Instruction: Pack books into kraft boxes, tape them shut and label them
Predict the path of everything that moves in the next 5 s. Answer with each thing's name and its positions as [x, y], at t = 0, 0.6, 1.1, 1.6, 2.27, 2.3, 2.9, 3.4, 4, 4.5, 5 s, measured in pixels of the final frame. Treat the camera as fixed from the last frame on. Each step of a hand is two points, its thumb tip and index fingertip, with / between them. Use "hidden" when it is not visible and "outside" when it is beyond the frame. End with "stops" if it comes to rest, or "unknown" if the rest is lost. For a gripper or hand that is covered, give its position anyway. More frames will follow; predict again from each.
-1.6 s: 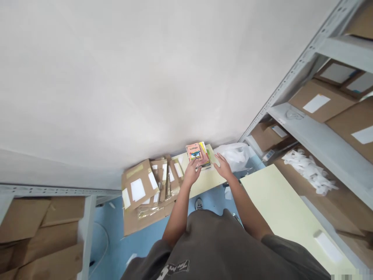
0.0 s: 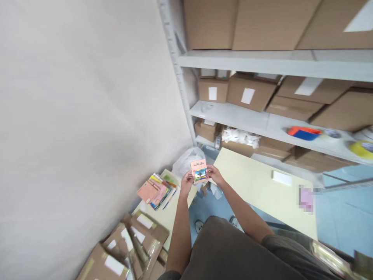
small pink picture book: [199, 171] [270, 162] [264, 149] [267, 153] [257, 158] [256, 160] [237, 155] [225, 152] stops
orange and blue tape dispenser: [304, 133] [304, 133] [304, 133] [304, 133] [304, 133] [304, 133] [304, 133] [304, 133] [304, 133] [304, 133] [297, 130]
left hand: [195, 176]/[194, 170] [261, 164]/[258, 157] [264, 155]/[264, 150] [265, 158]/[265, 151] [252, 160]/[250, 155] [251, 161]/[248, 156] unknown
right hand: [207, 174]/[205, 167] [280, 169]/[277, 165] [267, 160]/[268, 154] [266, 160]/[268, 155] [261, 164]/[262, 163] [260, 165]/[261, 164] unknown

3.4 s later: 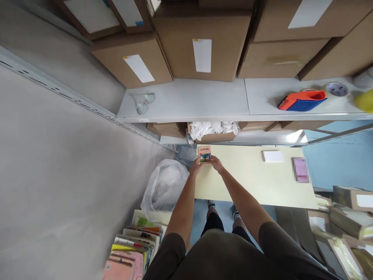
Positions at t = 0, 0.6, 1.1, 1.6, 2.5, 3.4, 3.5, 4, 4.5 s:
orange and blue tape dispenser: [302, 100] [302, 100] [302, 100] [294, 101] [278, 178] [283, 184] stops
left hand: [204, 162]/[203, 156] [230, 155]/[227, 143] [274, 146]/[268, 135] [264, 157]/[259, 145] [245, 179]/[245, 169] [254, 221]/[250, 208] [246, 229]/[241, 216] outside unknown
right hand: [208, 159]/[208, 157] [259, 161]/[258, 151] [306, 126]/[308, 110] [298, 110]/[293, 102] [284, 188]/[279, 183] [282, 198]/[274, 185] [274, 202]/[266, 189] [220, 274]/[207, 258] outside

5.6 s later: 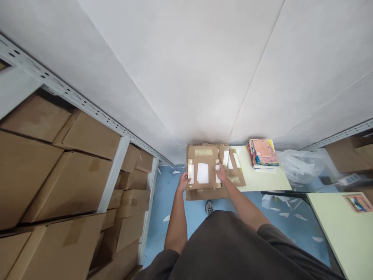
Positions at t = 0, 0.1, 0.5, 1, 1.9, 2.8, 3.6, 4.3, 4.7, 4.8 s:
kraft box with white labels: [203, 167] [205, 168] [228, 164] [336, 189] outside outside outside outside outside outside
left hand: [193, 178]/[190, 176] [193, 179]/[190, 176] [213, 175]/[206, 164] [307, 190]/[301, 171] outside outside/[364, 215] outside outside outside outside

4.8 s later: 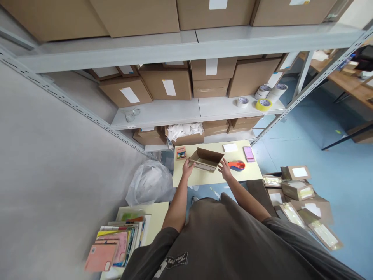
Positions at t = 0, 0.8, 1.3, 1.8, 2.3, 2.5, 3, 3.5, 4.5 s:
orange and blue tape dispenser: [236, 166] [236, 166] [236, 166] [236, 166] [236, 166] [236, 166] [233, 164] [230, 166] [213, 162]
left hand: [196, 162]/[192, 157] [198, 163]/[196, 160] [198, 161]/[191, 154] [199, 159]/[198, 153] [198, 157]/[194, 153] [199, 156]/[194, 153] [196, 156]/[192, 154] [196, 157]/[192, 156] [200, 158]/[199, 157]

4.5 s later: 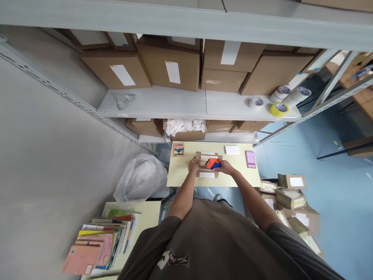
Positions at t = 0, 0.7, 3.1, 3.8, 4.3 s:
orange and blue tape dispenser: [213, 164] [214, 163] [211, 160] [241, 165] [232, 157]
kraft box with white labels: [206, 166] [209, 168] hidden [213, 164] [213, 162]
left hand: [200, 159]/[198, 157] [205, 156]/[206, 160] unknown
right hand: [213, 169]/[215, 163] [214, 170]/[215, 163] [211, 165]/[217, 162] [240, 168]/[247, 166] [230, 161]/[233, 158]

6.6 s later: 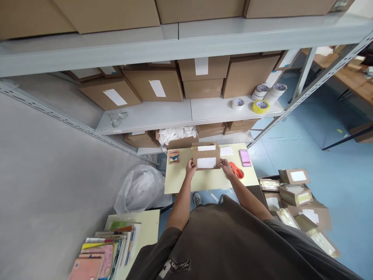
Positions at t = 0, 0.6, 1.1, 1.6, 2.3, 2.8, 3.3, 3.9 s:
left hand: [197, 167]/[193, 159] [197, 163]/[196, 156] [202, 176]/[199, 161] [202, 167]/[201, 165] [201, 163]/[198, 156] [164, 184]/[160, 176] [129, 196]/[126, 191] [136, 192]/[131, 186]
right hand: [218, 167]/[218, 160] [223, 162]/[221, 157] [216, 173]/[216, 158] [212, 167]/[213, 149] [210, 156]/[213, 144] [180, 168]/[177, 161] [150, 186]/[147, 182] [146, 182]/[141, 180]

